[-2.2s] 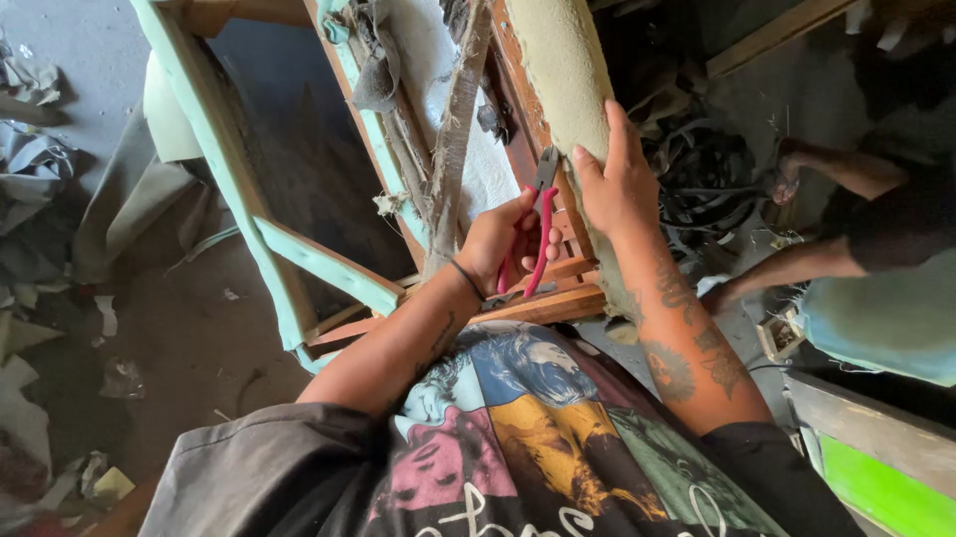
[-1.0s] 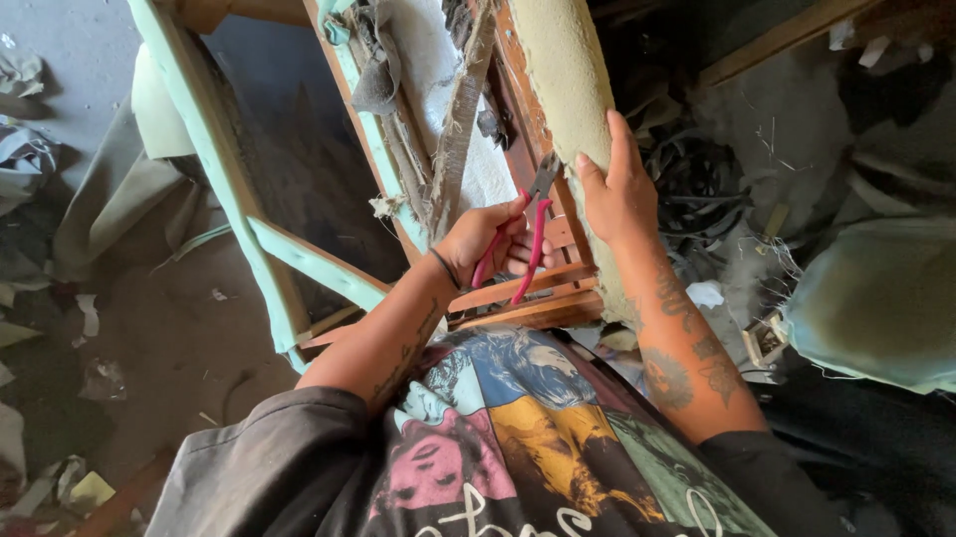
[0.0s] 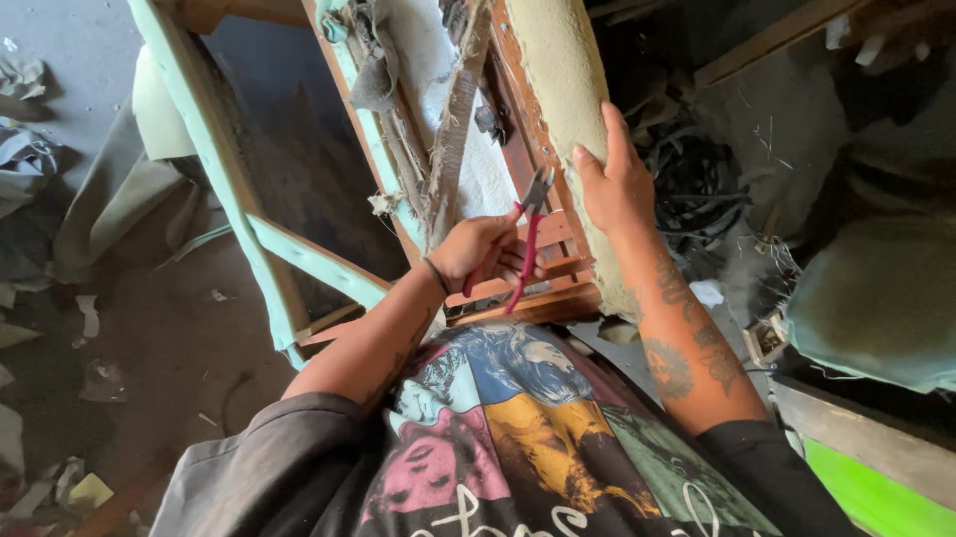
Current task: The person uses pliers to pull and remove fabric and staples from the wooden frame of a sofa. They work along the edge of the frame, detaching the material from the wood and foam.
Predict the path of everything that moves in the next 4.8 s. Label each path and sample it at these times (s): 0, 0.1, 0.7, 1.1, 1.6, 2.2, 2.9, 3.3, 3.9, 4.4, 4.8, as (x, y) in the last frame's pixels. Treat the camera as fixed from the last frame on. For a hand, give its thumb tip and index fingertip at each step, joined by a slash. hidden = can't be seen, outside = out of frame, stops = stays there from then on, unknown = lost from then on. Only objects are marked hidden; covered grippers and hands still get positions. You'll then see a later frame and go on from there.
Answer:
pink-handled pliers: (524, 224) (532, 226) (538, 225) (534, 223) (520, 224) (528, 177) (535, 170) (541, 171) (515, 172) (510, 174) (522, 167)
left hand: (524, 208)/(507, 246) (530, 208)/(514, 245) (531, 211)/(539, 255) (540, 211)/(535, 251) (519, 218)/(519, 247) (519, 161)/(510, 203) (524, 158)/(525, 197) (526, 160)/(534, 196) (517, 161)/(508, 196) (506, 155)/(502, 193) (523, 172)/(514, 192)

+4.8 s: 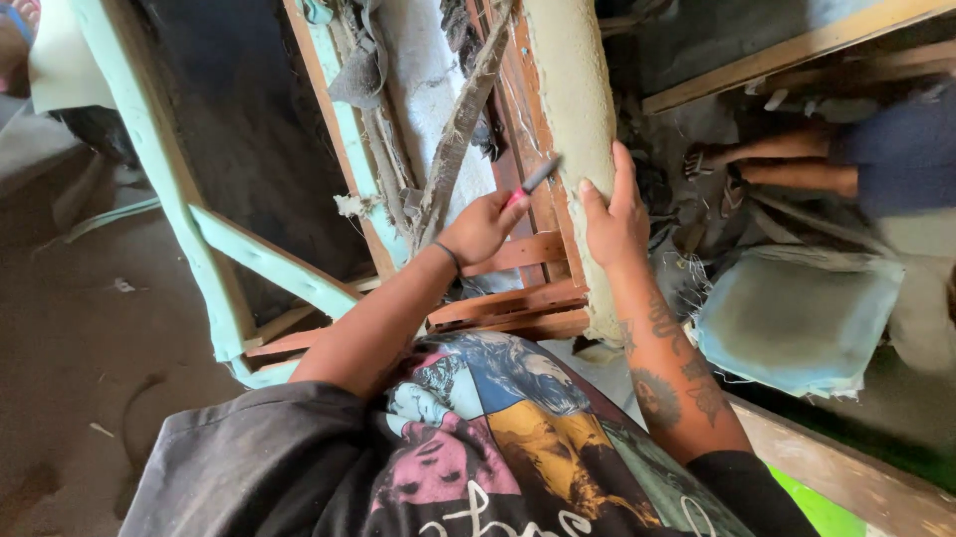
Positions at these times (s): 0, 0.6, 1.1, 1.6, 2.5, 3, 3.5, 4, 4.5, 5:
pink-handled pliers: (523, 192) (519, 194) (514, 184) (515, 166) (511, 176) (503, 171) (491, 233) (518, 237) (538, 211) (548, 205)
left hand: (525, 198)/(511, 215) (521, 184)/(528, 210) (508, 158)/(489, 199) (521, 174)/(503, 202) (507, 152)/(493, 194) (510, 170)/(503, 206) (492, 225)/(500, 257) (517, 229)/(529, 264) (528, 189)/(528, 232) (535, 187)/(542, 226)
right hand: (588, 183)/(617, 142) (589, 181)/(617, 141) (589, 182)/(617, 141) (587, 180)/(616, 141) (587, 182)/(617, 143) (587, 182)/(617, 143) (561, 157)/(626, 94) (564, 154)/(604, 88) (576, 147)/(604, 87) (575, 148)/(606, 86)

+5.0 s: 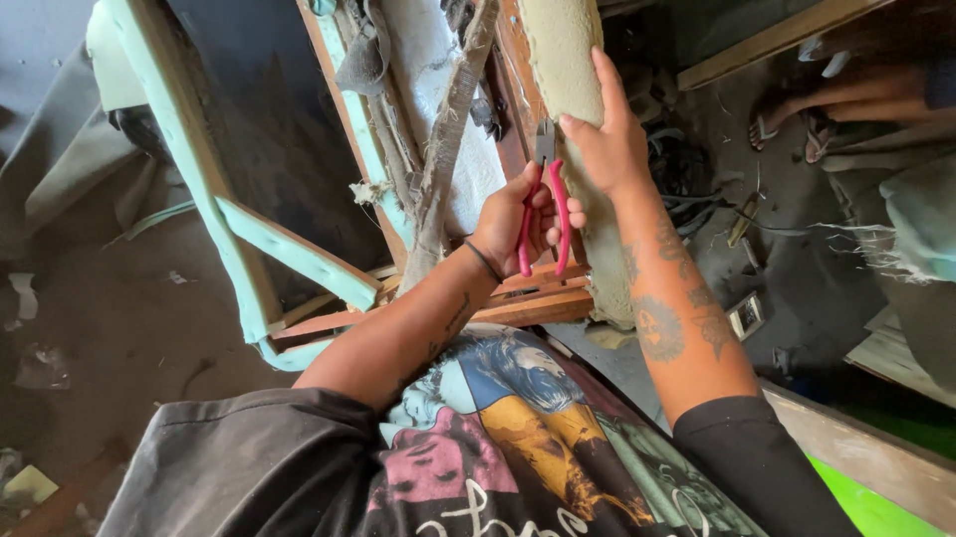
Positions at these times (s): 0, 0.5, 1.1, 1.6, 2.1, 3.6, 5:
pink-handled pliers: (544, 182) (526, 183) (509, 182) (526, 182) (530, 179) (538, 183) (527, 181)
left hand: (530, 164)/(537, 203) (523, 164)/(500, 206) (503, 168)/(519, 215) (516, 161)/(556, 217) (521, 160)/(512, 202) (528, 165)/(566, 211) (521, 160)/(517, 206)

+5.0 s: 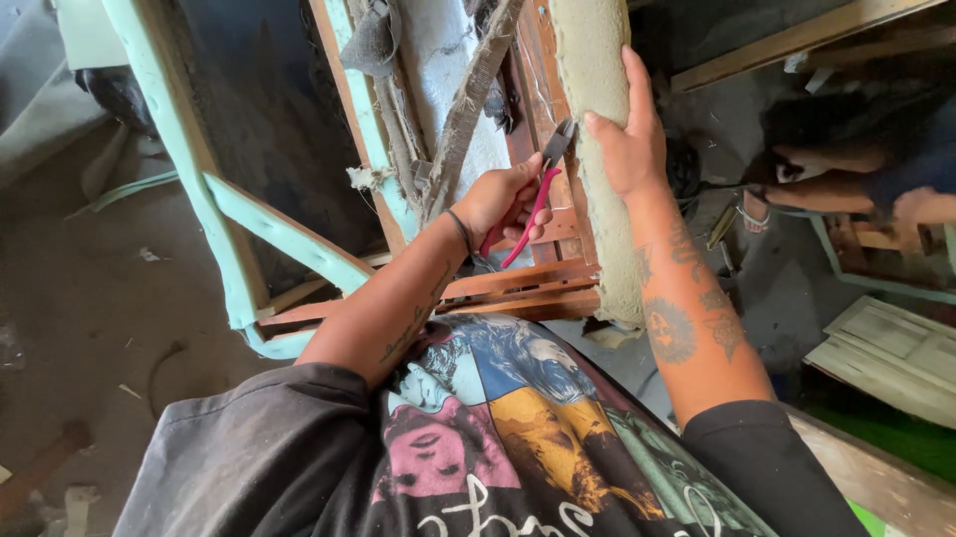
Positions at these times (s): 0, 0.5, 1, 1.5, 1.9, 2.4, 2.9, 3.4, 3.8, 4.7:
pink-handled pliers: (542, 178) (534, 191) (540, 177) (523, 178) (541, 173) (551, 178) (557, 172) (539, 151) (472, 177) (529, 225)
left hand: (537, 155)/(531, 202) (534, 172)/(540, 226) (536, 152)/(520, 196) (528, 182)/(515, 221) (534, 149)/(567, 204) (537, 153)/(530, 202) (545, 145)/(579, 176) (540, 155)/(516, 193) (470, 159)/(468, 202) (523, 271)/(537, 229)
right hand: (593, 116)/(626, 51) (592, 113)/(627, 51) (593, 108)/(625, 53) (593, 109)/(627, 55) (595, 110)/(628, 56) (596, 110)/(630, 54) (596, 110)/(632, 54) (597, 110)/(629, 56) (597, 111)/(632, 56) (599, 141)/(645, 89)

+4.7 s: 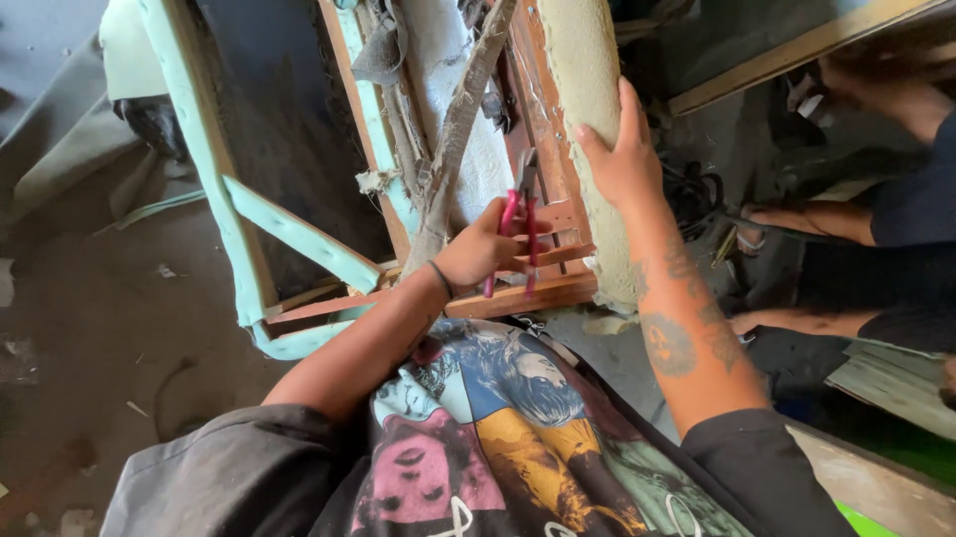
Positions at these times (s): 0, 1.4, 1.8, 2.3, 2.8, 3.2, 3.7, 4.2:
pink-handled pliers: (521, 209) (525, 211) (551, 197) (531, 213) (526, 160) (512, 168) (482, 170) (457, 249)
left hand: (516, 252)/(530, 214) (510, 246)/(523, 238) (534, 235)/(582, 209) (513, 248)/(545, 236) (508, 194)/(533, 186) (502, 196)/(525, 179) (495, 169)/(490, 163) (449, 245)/(483, 218)

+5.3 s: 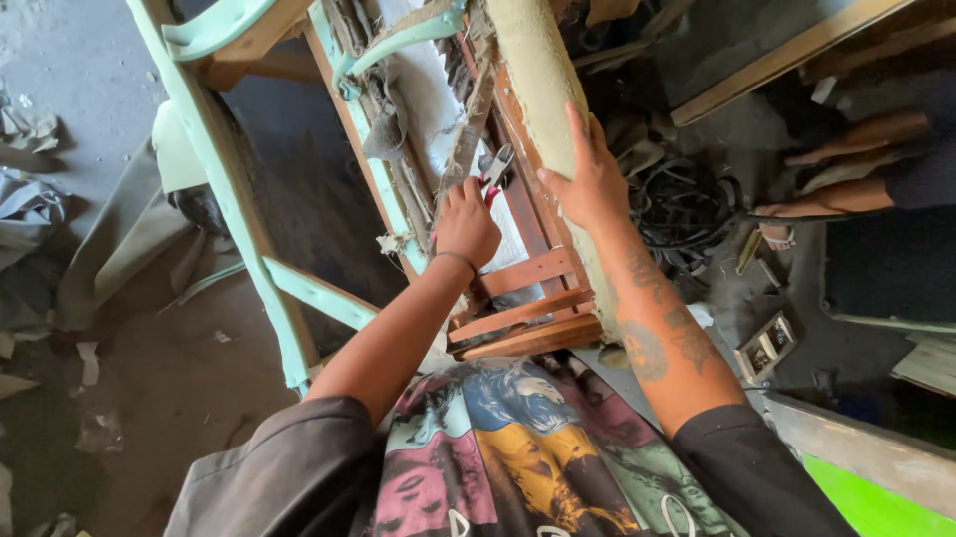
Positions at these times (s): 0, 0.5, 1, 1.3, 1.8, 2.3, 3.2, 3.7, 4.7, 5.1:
pink-handled pliers: (490, 178) (503, 167) (489, 156) (496, 161) (475, 161) (497, 144) (483, 126) (472, 130) (480, 119) (478, 148)
left hand: (491, 196)/(479, 191) (501, 183)/(491, 187) (479, 192)/(484, 169) (486, 173)/(484, 170) (477, 186)/(486, 172) (490, 162)/(488, 168) (479, 130)/(473, 138) (480, 128)/(462, 133) (469, 126)/(466, 125) (470, 154)/(468, 152)
right hand: (544, 175)/(571, 104) (545, 155)/(571, 99) (542, 101)/(566, 57) stops

